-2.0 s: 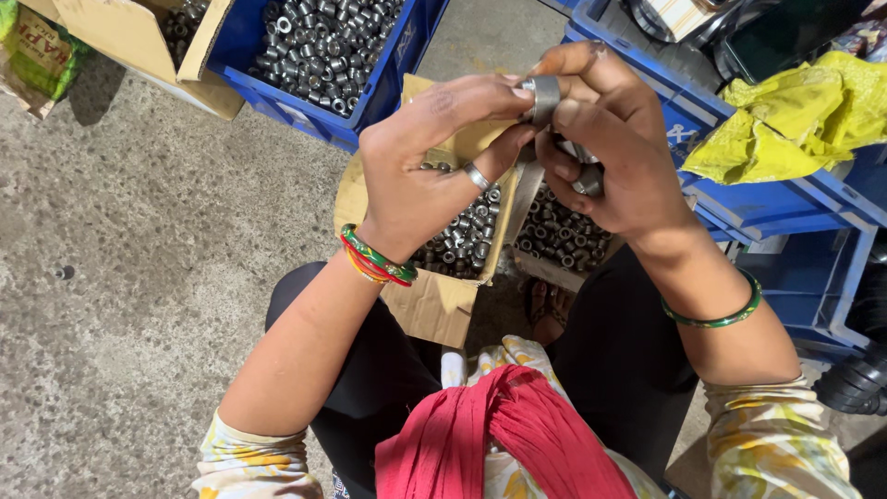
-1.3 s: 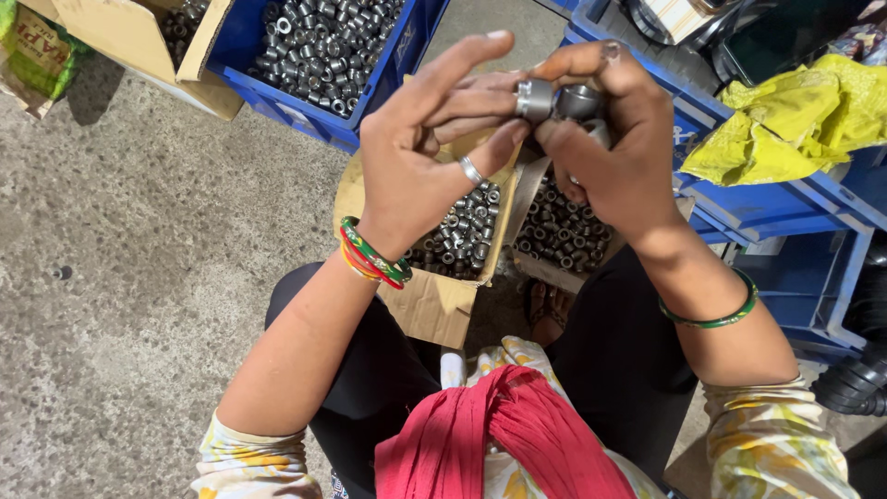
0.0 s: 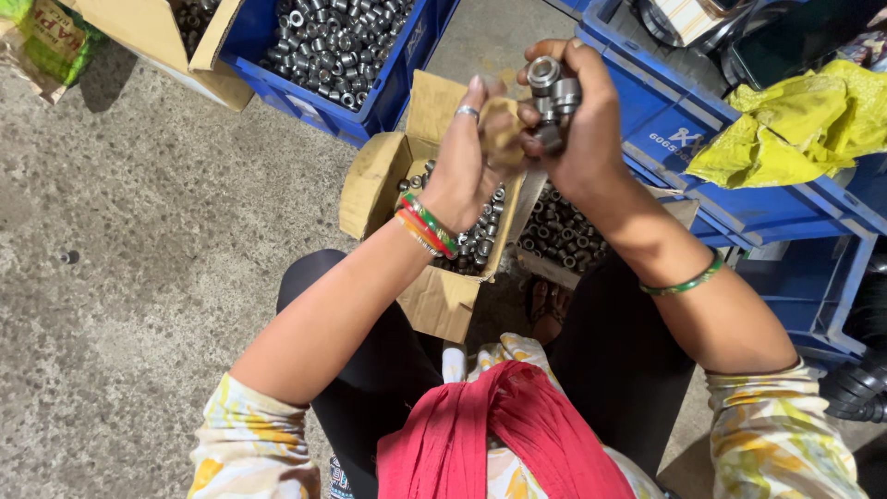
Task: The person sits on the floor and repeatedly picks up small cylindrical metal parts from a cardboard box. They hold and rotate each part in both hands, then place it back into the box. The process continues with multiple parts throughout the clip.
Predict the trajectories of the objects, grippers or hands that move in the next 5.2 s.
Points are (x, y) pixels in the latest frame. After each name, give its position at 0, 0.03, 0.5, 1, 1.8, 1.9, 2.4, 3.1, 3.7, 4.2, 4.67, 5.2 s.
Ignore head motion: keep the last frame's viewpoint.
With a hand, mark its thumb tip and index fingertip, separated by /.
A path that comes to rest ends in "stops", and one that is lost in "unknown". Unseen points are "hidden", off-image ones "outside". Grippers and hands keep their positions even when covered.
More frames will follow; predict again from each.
handful of cylindrical steel parts: (554, 109) (548, 110) (470, 94) hidden hidden hidden hidden hidden hidden hidden hidden hidden
handful of cylindrical steel parts: hidden hidden hidden hidden hidden hidden hidden hidden (464, 212) (472, 119) (499, 134) (484, 100)
left hand: (480, 63)/(528, 90) (477, 74)/(528, 95) (443, 48)/(488, 68) outside (477, 257)/(519, 186) (484, 230)/(519, 176) (505, 208)/(521, 186) (514, 199)/(499, 199) (497, 203)/(494, 188) (501, 79)/(504, 66) (482, 109)/(503, 80) (412, 63)/(442, 44)
right hand: (576, 41)/(534, 51) (564, 41)/(523, 55) (513, 44)/(505, 3) (526, 21)/outside (467, 127)/(473, 81) (468, 139)/(474, 96) (471, 209)/(466, 167) (484, 206)/(477, 166) (478, 175)/(459, 142) (509, 18)/(457, 51) (515, 65)/(470, 90) (582, 40)/(523, 31)

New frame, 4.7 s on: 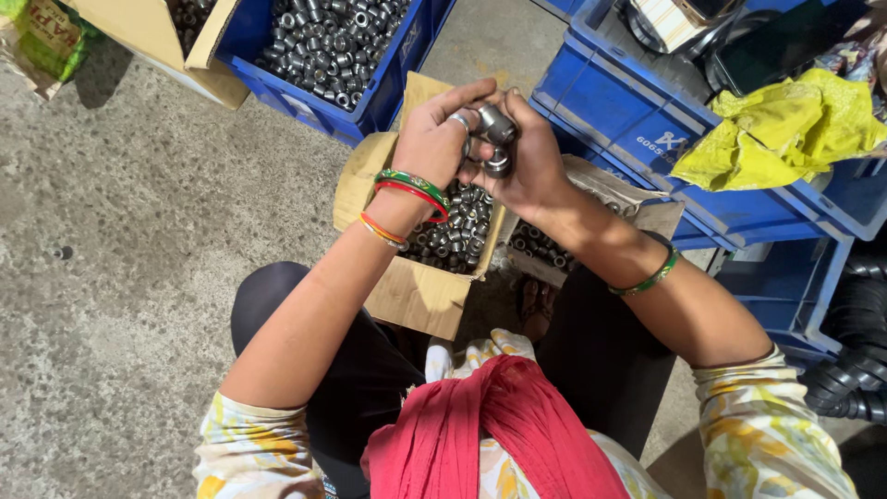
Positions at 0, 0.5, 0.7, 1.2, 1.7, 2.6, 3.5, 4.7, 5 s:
handful of cylindrical steel parts: (489, 136) (475, 103) (492, 105) (483, 137) (469, 129) (465, 141) (450, 113) (448, 112) (451, 126)
small cylindrical steel part: hidden hidden hidden hidden (492, 99) (522, 62) (505, 86) (508, 92) (515, 100)
left hand: (473, 111)/(494, 83) (405, 67)/(435, 47) (410, 78)/(441, 65) (446, 87)/(489, 90) (458, 66)/(489, 54) (475, 80)/(491, 74) (493, 99)/(489, 102) (498, 106)/(492, 108) (503, 131)/(491, 111)
right hand: (505, 69)/(461, 93) (570, 47)/(513, 37) (606, 34)/(553, 17) (558, 72)/(500, 56) (504, 108)/(501, 85) (532, 89)/(539, 62) (515, 104)/(525, 58) (516, 113)/(528, 82) (539, 91)/(522, 79)

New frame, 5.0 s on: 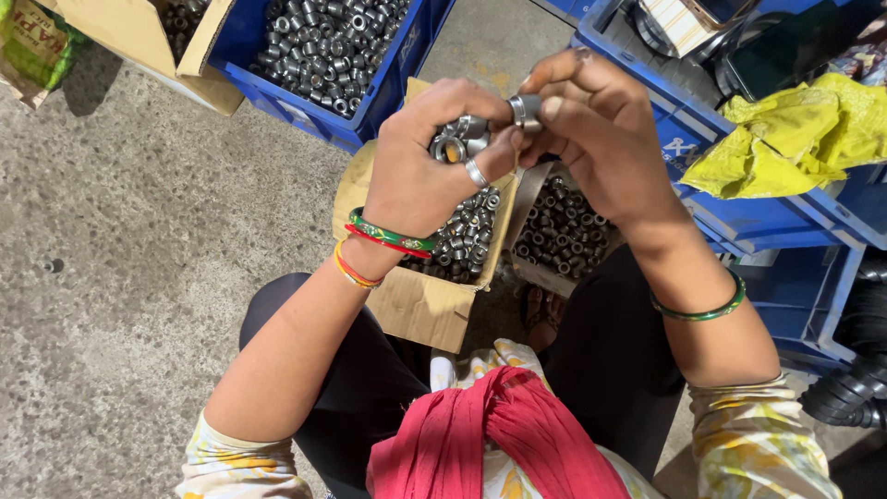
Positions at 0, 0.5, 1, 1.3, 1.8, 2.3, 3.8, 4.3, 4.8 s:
small cylindrical steel part: (525, 112) (514, 106) (507, 111) (513, 114) (513, 107) (514, 110) (520, 111) (528, 108) (518, 107)
left hand: (513, 145)/(500, 125) (489, 119)/(493, 120) (489, 124)/(487, 124) (498, 129)/(490, 128) (490, 115)/(494, 116) (497, 118)/(502, 112) (503, 130)/(495, 120) (514, 145)/(500, 119) (494, 117)/(495, 119)
right hand: (550, 103)/(532, 90) (525, 129)/(540, 98) (519, 132)/(533, 99) (527, 110)/(519, 88) (517, 128)/(539, 93) (518, 135)/(547, 90) (523, 136)/(569, 71) (533, 128)/(567, 68) (525, 127)/(573, 84)

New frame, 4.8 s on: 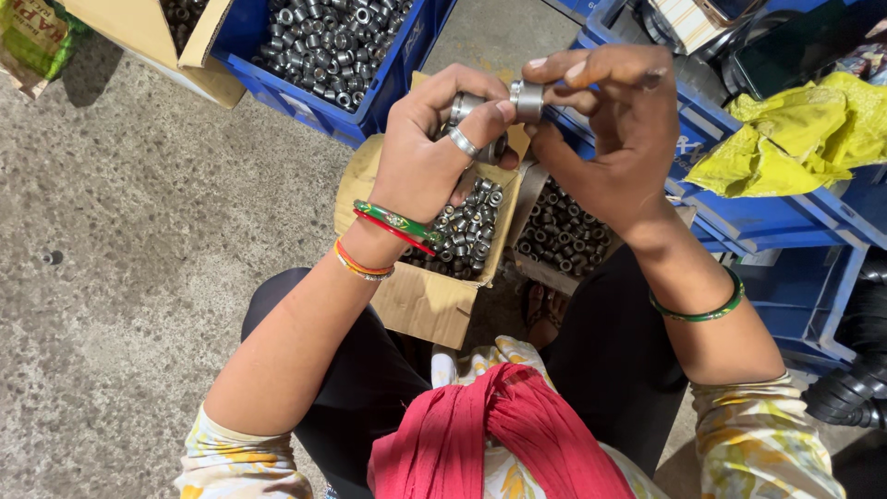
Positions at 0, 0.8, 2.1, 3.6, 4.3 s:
handful of cylindrical steel parts: (471, 130) (476, 167) (480, 165) (458, 123) (455, 138)
small cylindrical steel part: (527, 101) (539, 114) (528, 116) (532, 93) (558, 133)
left hand: (502, 111)/(503, 114) (492, 107)/(518, 108) (492, 102)/(514, 110) (497, 103)/(490, 84) (440, 85)/(480, 44)
right hand: (533, 121)/(584, 78) (517, 147)/(601, 85) (542, 107)/(565, 74) (566, 94)/(557, 55) (492, 143)/(496, 93)

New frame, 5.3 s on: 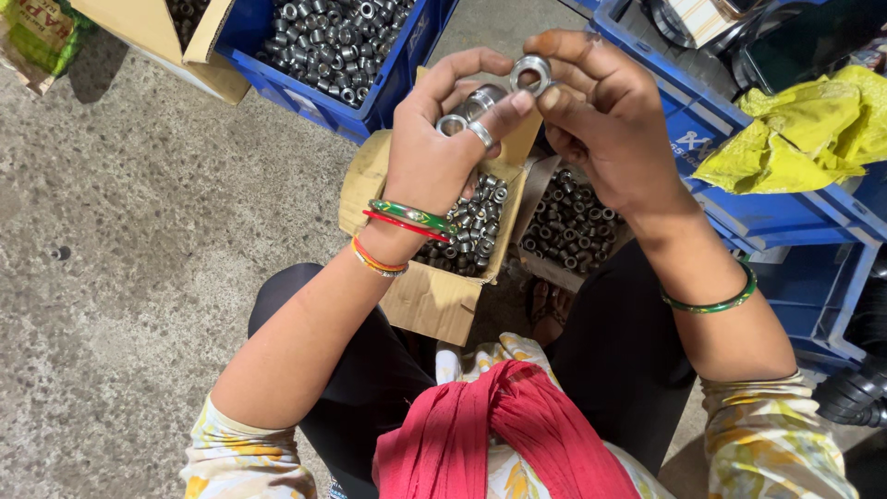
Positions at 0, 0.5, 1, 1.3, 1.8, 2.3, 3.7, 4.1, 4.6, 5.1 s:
handful of cylindrical steel parts: (468, 115) (462, 112) (456, 115) (460, 117) (464, 121) (477, 133) (473, 133) (459, 165) (466, 131) (464, 122)
small cylindrical steel part: hidden hidden hidden (605, 119) (604, 128) hidden hidden (611, 152) (610, 140) hidden
small cylindrical steel part: (531, 76) (522, 86) (539, 71) (538, 74) (541, 82) (545, 88) (542, 90) (535, 101) (546, 98) (538, 94)
left hand: (519, 109)/(505, 76) (524, 96)/(504, 78) (506, 91)/(505, 72) (518, 98)/(517, 90) (521, 105)/(522, 87) (527, 128)/(527, 92) (525, 128)/(520, 99) (495, 107)/(514, 114) (530, 133)/(523, 109) (517, 118)/(517, 109)
right hand: (542, 91)/(534, 49) (530, 99)/(526, 61) (548, 88)/(544, 44) (549, 95)/(559, 50) (543, 102)/(579, 70) (561, 93)/(585, 56) (564, 114)/(613, 82) (543, 123)/(592, 106) (559, 115)/(607, 81) (554, 109)/(595, 85)

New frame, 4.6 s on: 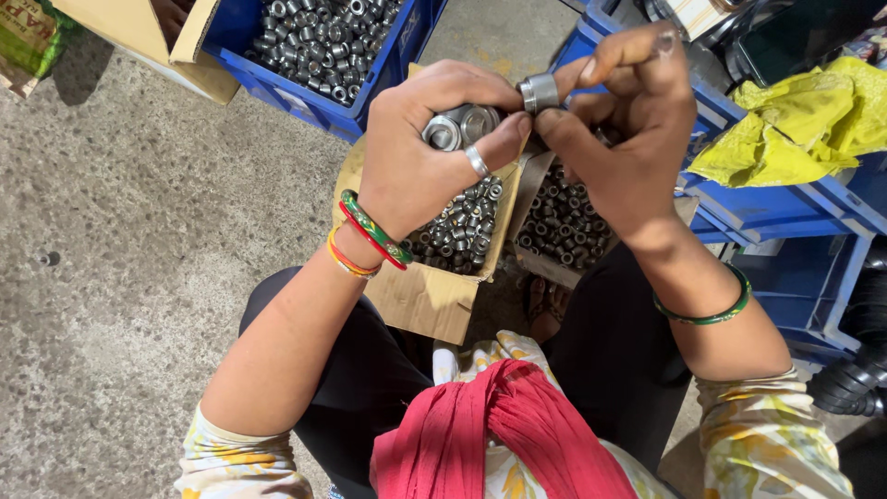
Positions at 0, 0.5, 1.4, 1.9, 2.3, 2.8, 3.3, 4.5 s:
handful of cylindrical steel parts: (459, 129) (457, 120) (457, 147) (454, 117) (443, 120) (444, 125) (442, 125) (452, 125)
small cylindrical steel part: (539, 94) (532, 90) (523, 94) (522, 85) (527, 89) (521, 74) (520, 71) hidden
left hand: (524, 130)/(516, 106) (510, 115)/(510, 106) (508, 96)/(518, 106) (511, 116)/(514, 100) (497, 104)/(514, 86) (492, 82)/(511, 53) (488, 79)/(509, 42) (468, 69)/(486, 48)
right hand: (553, 111)/(601, 76) (547, 105)/(589, 80) (534, 116)/(556, 74) (531, 111)/(548, 68) (519, 114)/(558, 80) (523, 98)/(554, 73) (524, 95)/(556, 77) (590, 104)/(604, 80)

